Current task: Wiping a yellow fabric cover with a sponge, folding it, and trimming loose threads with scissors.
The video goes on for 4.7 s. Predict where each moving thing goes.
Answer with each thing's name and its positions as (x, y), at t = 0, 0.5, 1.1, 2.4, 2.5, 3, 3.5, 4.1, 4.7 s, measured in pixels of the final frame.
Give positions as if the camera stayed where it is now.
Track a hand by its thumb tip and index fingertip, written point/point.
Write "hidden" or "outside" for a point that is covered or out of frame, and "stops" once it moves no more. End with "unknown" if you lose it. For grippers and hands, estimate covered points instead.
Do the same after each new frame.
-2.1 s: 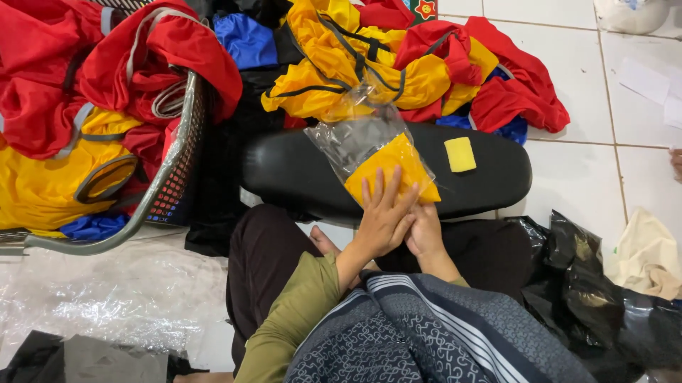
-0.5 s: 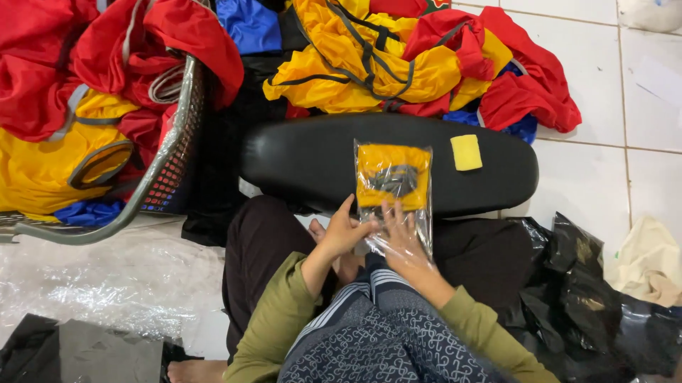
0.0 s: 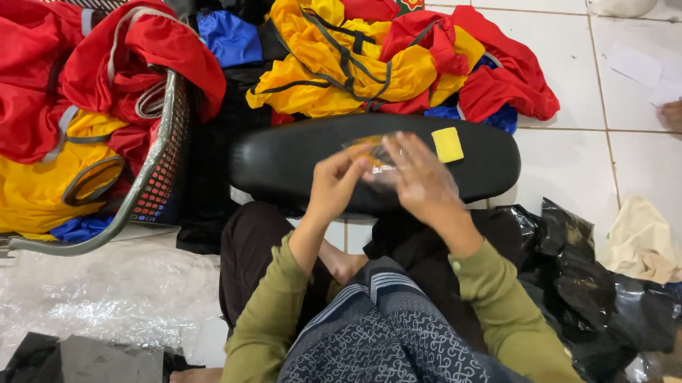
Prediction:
folded yellow fabric cover: (373, 154) (350, 127) (352, 141) (357, 173) (359, 172) (360, 167) (359, 164) (361, 173) (372, 170)
clear plastic bag: (392, 168) (358, 155) (353, 173) (354, 159) (354, 159) (357, 151) (357, 148) (358, 161) (372, 170)
left hand: (368, 161)/(372, 141) (334, 190)/(335, 181) (323, 177)/(338, 165) (336, 180)/(329, 167) (367, 194)/(375, 181) (369, 181)/(372, 157) (369, 178)/(372, 155) (347, 170)/(298, 134) (348, 190)/(351, 185)
right hand: (392, 173)/(383, 141) (360, 228)/(361, 194) (380, 180)/(369, 170) (385, 170)/(387, 180) (386, 170)/(388, 180) (380, 158)/(391, 139) (377, 157)/(389, 134) (377, 169)/(381, 156) (399, 191)/(401, 192)

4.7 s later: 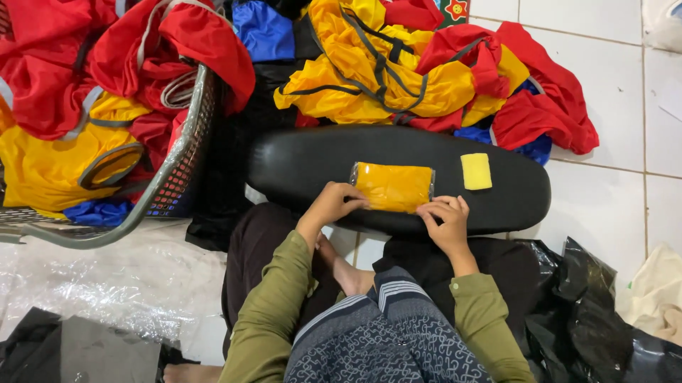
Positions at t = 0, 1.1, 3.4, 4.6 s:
black plastic mailer bag: hidden hidden (9, 372) (338, 144)
left hand: (367, 206)/(371, 201) (363, 184)/(358, 187) (22, 365)/(16, 358) (289, 165)/(296, 155)
right hand: (418, 211)/(419, 213) (380, 183)/(373, 161) stops

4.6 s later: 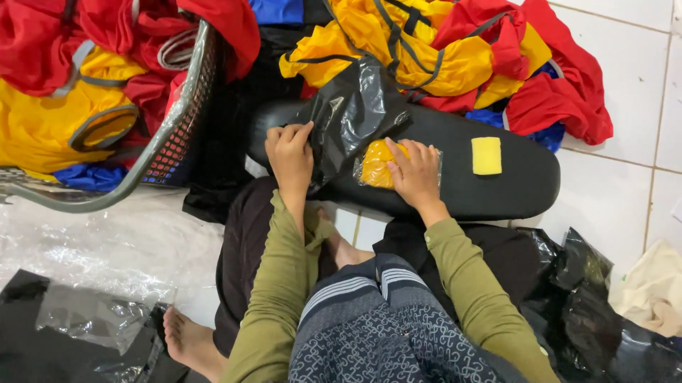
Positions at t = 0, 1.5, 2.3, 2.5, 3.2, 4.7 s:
folded yellow fabric cover: (392, 165) (426, 229) (410, 199) hidden hidden hidden
clear plastic bag: (392, 165) (426, 231) (410, 199) hidden hidden hidden
black plastic mailer bag: (350, 119) (399, 139) (398, 145) (399, 134) (400, 145) (397, 155)
left hand: (298, 139)/(305, 128) (412, 191)/(408, 197) (392, 189)/(394, 197) (382, 194)/(391, 202) (366, 176)/(384, 146) (420, 173)/(430, 158)
right hand: (390, 161)/(387, 140) (428, 199)/(452, 198) (393, 227)/(392, 206) (396, 193)/(392, 185) (445, 174)/(432, 157) (420, 165)/(421, 178)

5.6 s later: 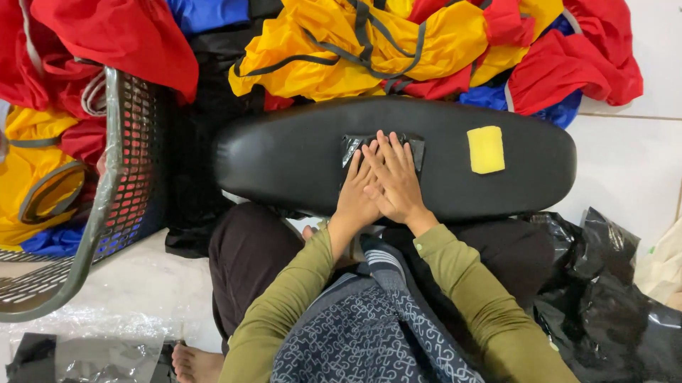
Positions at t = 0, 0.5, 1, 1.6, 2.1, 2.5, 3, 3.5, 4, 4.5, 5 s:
black plastic mailer bag: (383, 157) (382, 168) (420, 180) (387, 165) (392, 167) (412, 210) (631, 339) (618, 359) hidden hidden hidden
yellow cover with gray trim: (352, 53) (352, 53) (352, 53) (352, 53) (352, 53) (352, 53) (352, 53) (352, 53) (352, 53) (332, 37) outside
left hand: (393, 186)/(394, 152) (380, 174)/(384, 151) (311, 197)/(309, 150) (383, 179)/(385, 148) (388, 174)/(386, 145) (401, 198)/(388, 162) (386, 195)/(390, 175) (374, 183)/(377, 165) (307, 133)/(301, 116) (286, 126)/(280, 109) (267, 130)/(231, 113)
right hand: (361, 188)/(363, 146) (377, 155)/(381, 122) (389, 193)/(387, 187) (374, 166)/(385, 132) (370, 166)/(381, 132) (400, 188)/(415, 161) (665, 325)/(667, 327) (530, 195)/(564, 171) (258, 87)/(257, 36) (293, 75)/(291, 54) outside

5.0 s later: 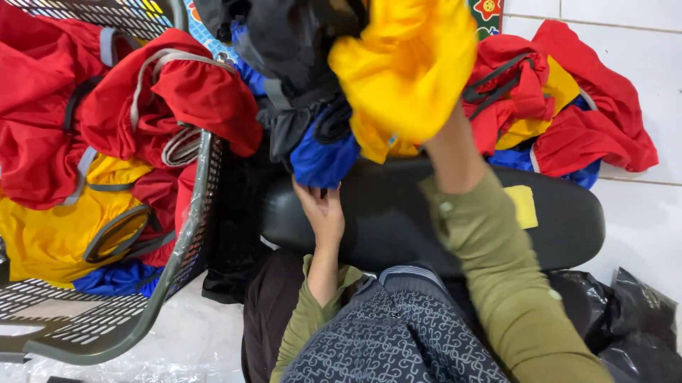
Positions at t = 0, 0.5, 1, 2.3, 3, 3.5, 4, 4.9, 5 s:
yellow cover with black trim: (389, 44) (389, 44) (390, 36) (478, 378) outside outside outside outside outside
yellow cover with gray trim: (405, 74) (445, 117) stops
blue fabric cover: (323, 151) (361, 138) stops
dark gray fabric cover: (298, 64) (302, 121) stops
left hand: (332, 183)/(299, 166) (340, 180)/(322, 159) (340, 175)/(340, 166) outside outside outside outside outside outside
right hand: (372, 61)/(397, 21) (434, 60)/(426, 54) (409, 30)/(410, 22) (466, 381)/(465, 382) outside (576, 300)/(576, 285) (537, 365)/(537, 366) outside outside

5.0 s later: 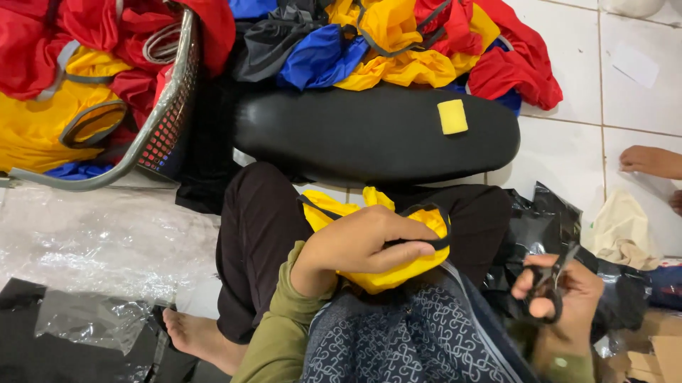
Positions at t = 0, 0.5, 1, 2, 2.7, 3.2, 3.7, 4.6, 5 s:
yellow cover with black trim: (378, 243) (401, 237) (428, 247) (375, 198) (458, 240) (483, 242) (454, 247) (375, 212) (383, 214)
black-handled scissors: (551, 281) (517, 213) (603, 241) (510, 241) (611, 256) (668, 281) (600, 244) (478, 224) (483, 232)
left hand: (428, 249)/(417, 258) (384, 240)/(396, 196) (350, 221)/(349, 219) (431, 221)/(433, 213) (400, 202)/(408, 191) (339, 173)/(366, 144) (380, 190)/(393, 178) (413, 204)/(388, 231) (408, 202)/(399, 231)
right hand: (536, 307)/(532, 259) (476, 219)/(488, 205) (558, 231)/(577, 223) (464, 244)/(500, 210) (567, 247)/(586, 230) (620, 252)/(647, 228) (574, 232)/(606, 212) (438, 229)/(457, 202) (446, 227)/(468, 209)

